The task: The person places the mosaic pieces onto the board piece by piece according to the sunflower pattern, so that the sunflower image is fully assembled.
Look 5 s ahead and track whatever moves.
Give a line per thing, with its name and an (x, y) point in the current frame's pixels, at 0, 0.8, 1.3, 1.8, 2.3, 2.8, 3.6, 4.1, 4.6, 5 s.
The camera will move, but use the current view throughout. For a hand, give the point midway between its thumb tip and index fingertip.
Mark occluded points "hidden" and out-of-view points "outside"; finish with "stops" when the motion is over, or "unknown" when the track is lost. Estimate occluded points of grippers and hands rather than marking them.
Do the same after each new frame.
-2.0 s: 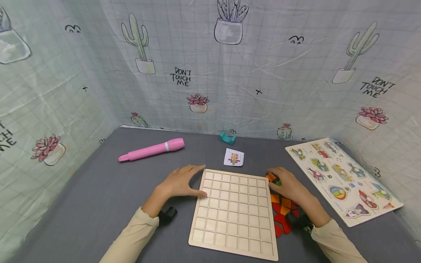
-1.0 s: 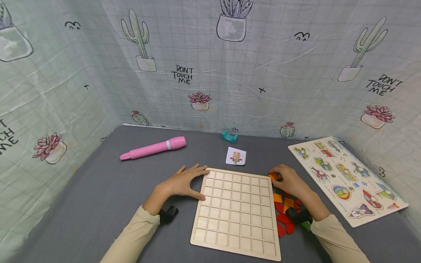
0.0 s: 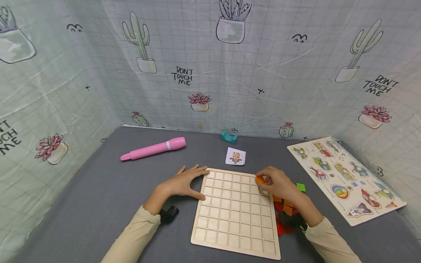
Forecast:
orange square tile: (261, 180) (239, 187) stops
red triangle tile: hidden (285, 192) (285, 192) (285, 192) (285, 192) (285, 192) (285, 192) (285, 191) (284, 190) (277, 187)
right hand: (257, 182) (236, 189) (233, 190) (239, 187) (253, 188) (270, 191) (282, 194) (281, 194) (281, 194) (272, 191)

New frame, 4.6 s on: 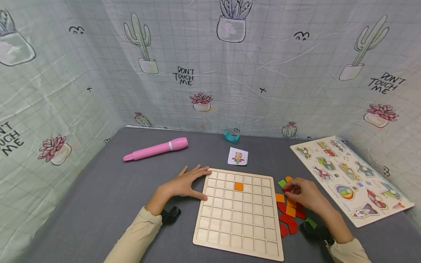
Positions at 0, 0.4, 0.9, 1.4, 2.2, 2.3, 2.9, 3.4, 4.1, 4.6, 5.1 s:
red triangle tile: (287, 191) (280, 188) (262, 187) (249, 189) stops
right hand: (284, 195) (275, 191) (258, 190) (247, 192) (246, 191) (247, 190) (265, 191) (284, 193) (298, 204) (295, 204) (293, 202)

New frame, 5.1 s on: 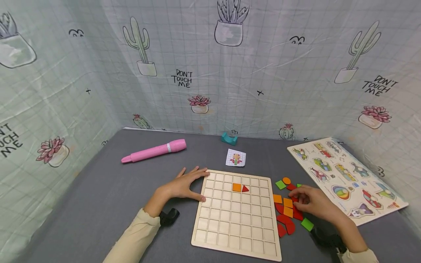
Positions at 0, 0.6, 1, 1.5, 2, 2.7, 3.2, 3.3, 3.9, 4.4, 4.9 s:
red triangle tile: (295, 199) (294, 198) (282, 195) (263, 189) (246, 187) (229, 184) stops
right hand: (291, 202) (290, 201) (278, 197) (259, 193) (242, 191) (225, 188) stops

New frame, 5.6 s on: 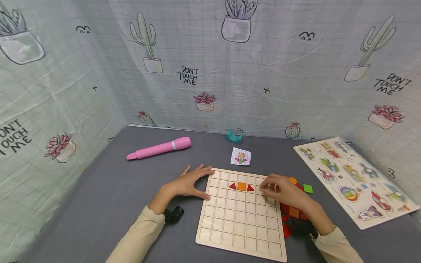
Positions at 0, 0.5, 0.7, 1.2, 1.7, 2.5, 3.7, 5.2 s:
orange round tile: (293, 180) (292, 180) (292, 180) (292, 180) (292, 180) (284, 182) (249, 196) (241, 196)
right hand: (260, 191) (276, 185) (281, 182) (287, 183) (289, 184) (280, 183) (245, 201) (251, 199)

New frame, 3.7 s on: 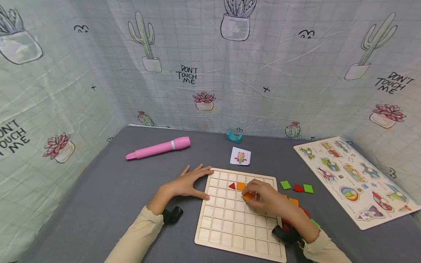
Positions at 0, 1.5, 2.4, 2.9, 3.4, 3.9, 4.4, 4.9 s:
orange square tile: (283, 198) (283, 198) (283, 198) (284, 199) (284, 197) (277, 194) (263, 196) (254, 199)
right hand: (244, 201) (251, 199) (275, 199) (280, 201) (280, 200) (273, 197) (258, 200) (252, 201)

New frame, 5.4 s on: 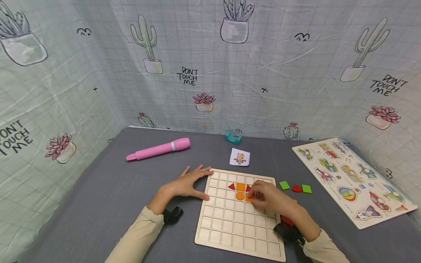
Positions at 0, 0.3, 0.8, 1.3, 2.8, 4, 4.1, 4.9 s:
orange square tile: hidden hidden hidden (292, 203) (284, 196) (240, 193) (237, 193) (231, 195)
right hand: (250, 201) (253, 200) (271, 202) (285, 205) (281, 198) (236, 196) (233, 196) (229, 197)

